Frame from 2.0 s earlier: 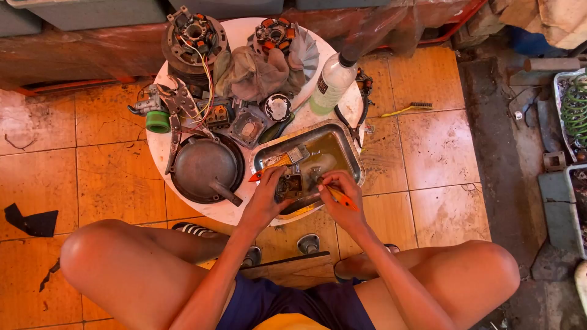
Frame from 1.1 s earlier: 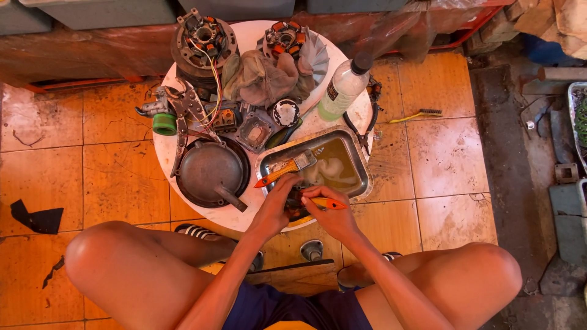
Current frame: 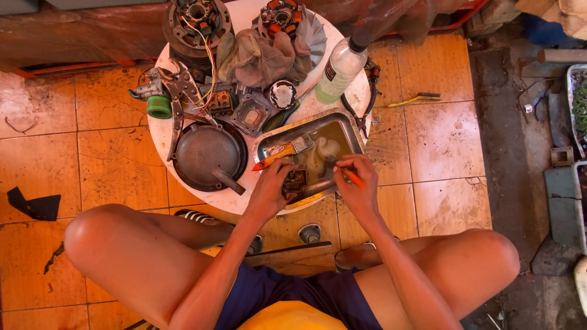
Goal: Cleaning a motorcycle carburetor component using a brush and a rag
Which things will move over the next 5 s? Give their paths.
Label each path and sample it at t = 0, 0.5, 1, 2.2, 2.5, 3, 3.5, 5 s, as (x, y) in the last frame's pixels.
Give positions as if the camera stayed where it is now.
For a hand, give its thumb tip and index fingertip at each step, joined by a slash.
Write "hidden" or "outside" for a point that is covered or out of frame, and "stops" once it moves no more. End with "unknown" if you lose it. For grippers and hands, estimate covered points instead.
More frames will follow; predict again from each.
narrow orange-handled paintbrush: (346, 172) (329, 194) (327, 185) (348, 170) (340, 184) (324, 186) (317, 194) (330, 187)
left hand: (293, 195)/(296, 170) (292, 190)/(296, 165) (293, 189)/(298, 167) (296, 188)/(300, 162) (296, 188)/(300, 162) (295, 188)/(301, 163) (296, 189)/(303, 164) (301, 186)/(297, 157)
right hand: (339, 167)/(341, 166) (314, 189)/(317, 188) (309, 178)/(312, 182) (344, 162)/(344, 170) (324, 175)/(328, 180) (311, 180)/(315, 184) (301, 188)/(305, 187) (321, 175)/(313, 173)

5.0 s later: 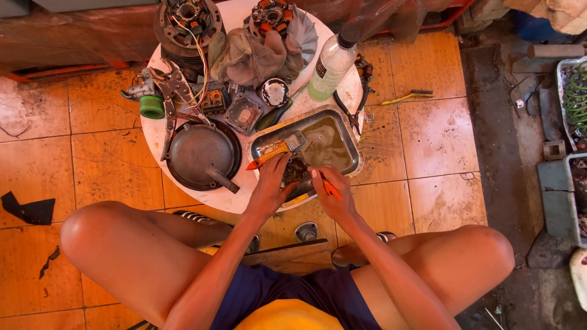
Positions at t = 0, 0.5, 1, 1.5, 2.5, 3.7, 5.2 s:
narrow orange-handled paintbrush: (324, 183) (314, 188) (323, 183) (321, 181) (321, 187) (320, 193) (317, 194)
left hand: (296, 184)/(291, 155) (294, 184)/(291, 155) (293, 190)/(297, 159) stops
right hand: (314, 171)/(307, 170) (303, 181)/(300, 181) (315, 168)/(307, 175) (316, 171)/(313, 189) (311, 174)/(302, 175) (305, 178)/(303, 190) (302, 183)/(312, 198)

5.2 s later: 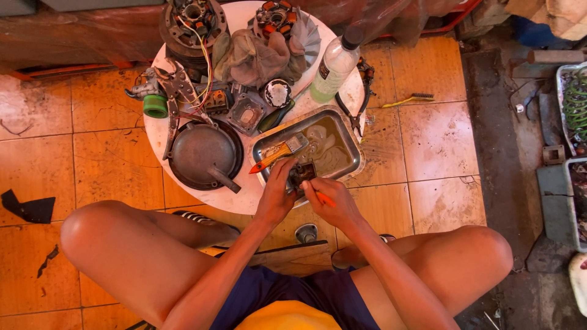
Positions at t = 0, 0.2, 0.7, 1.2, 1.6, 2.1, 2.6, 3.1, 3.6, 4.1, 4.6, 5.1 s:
narrow orange-handled paintbrush: (318, 194) (333, 188) (336, 172) (330, 197) (316, 203) (309, 211) (312, 207) (321, 197) (317, 202) (327, 196) (326, 190) (322, 195)
right hand: (304, 183)/(313, 198) (318, 176)/(323, 199) (327, 163)/(326, 162) (326, 187)/(315, 190) (302, 193)/(298, 194) (294, 196)/(294, 196) (297, 198)/(294, 196) (305, 189)/(304, 197) (302, 191)/(300, 196) (311, 185)/(309, 199) (315, 180)/(308, 183) (307, 185)/(307, 191)

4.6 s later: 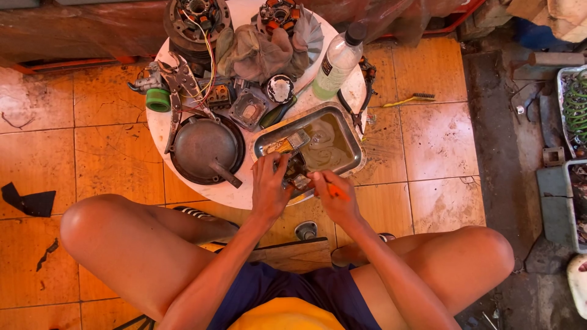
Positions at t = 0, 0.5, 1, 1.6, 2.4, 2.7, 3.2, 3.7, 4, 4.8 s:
dark metal carburetor part: (296, 172) (297, 176) (299, 175) (297, 177) (298, 177) (298, 177) (299, 176) (300, 178) (299, 175) (308, 181)
narrow orange-handled paintbrush: (327, 186) (323, 191) (324, 193) (326, 190) (329, 189) (329, 186) (327, 190) (330, 186) (319, 206) (322, 203)
left hand: (288, 184)/(288, 157) (296, 188)/(293, 163) (298, 190)/(295, 162) (301, 191)/(295, 163) (301, 189)/(296, 162) (300, 190)/(297, 163) (302, 190)/(298, 162) (307, 190)/(299, 164) (303, 189)/(298, 161) (309, 190)/(309, 171)
right hand: (316, 176)/(309, 179) (308, 181)/(308, 187) (308, 180)/(306, 185) (312, 178)/(310, 183) (312, 177)/(312, 192) (317, 175)/(313, 186) (314, 178)/(313, 194) (319, 175)/(311, 187) (306, 196)/(304, 197) (306, 193)/(306, 198)

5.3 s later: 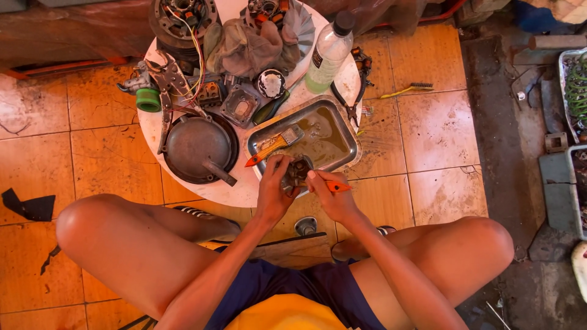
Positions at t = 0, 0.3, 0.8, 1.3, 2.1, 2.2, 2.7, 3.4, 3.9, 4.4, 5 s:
narrow orange-handled paintbrush: (327, 185) (313, 200) (323, 186) (323, 179) (319, 184) (324, 179) (325, 178) (317, 192) (321, 186) stops
left hand: (297, 188)/(293, 160) (291, 183)/(291, 155) (290, 184)/(294, 158) (283, 184)/(291, 159) (289, 185)/(290, 160) (291, 185)/(289, 160) (286, 189)/(289, 162) (288, 189)/(292, 161) (289, 191)/(288, 163) (293, 192)/(289, 163) (295, 193)/(289, 166)
right hand: (312, 175)/(310, 195) (297, 190)/(304, 204) (310, 171)/(307, 191) (309, 168)/(308, 186) (303, 172)/(303, 191) (312, 165)/(307, 183) (315, 166)/(308, 187) (302, 178)/(303, 186) (306, 173)/(308, 186) (309, 170)/(307, 189) (307, 174)/(308, 191)

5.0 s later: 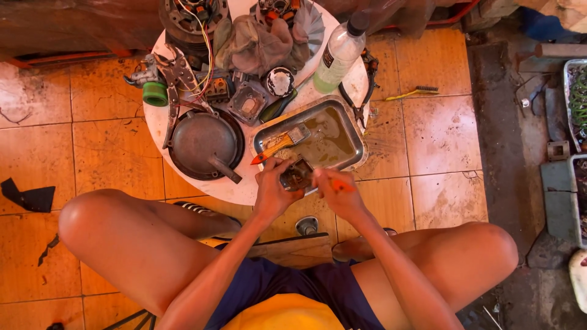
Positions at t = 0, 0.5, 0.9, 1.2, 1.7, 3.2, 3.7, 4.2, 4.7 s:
dark metal carburetor part: (296, 177) (299, 177) (299, 171) (297, 171) (294, 161) (305, 161) (307, 168) (301, 171) (300, 175)
narrow orange-handled paintbrush: (330, 182) (327, 187) (334, 179) (334, 181) (367, 164) (332, 157) (335, 158) (341, 155) (332, 174)
left hand: (301, 193)/(295, 165) (303, 195)/(298, 165) (308, 185)/(298, 156) (305, 180)/(294, 158) (308, 175)/(291, 150) (294, 152)/(293, 160) (303, 164)/(294, 163) (296, 167)/(289, 162) (293, 165)/(292, 164)
right hand: (315, 174)/(315, 192) (313, 176)/(312, 196) (324, 168)/(318, 187) (323, 167)/(317, 184) (374, 151)/(352, 155) (321, 152)/(318, 150) (324, 148)/(323, 143) (335, 143)/(326, 147) (309, 163)/(314, 175)

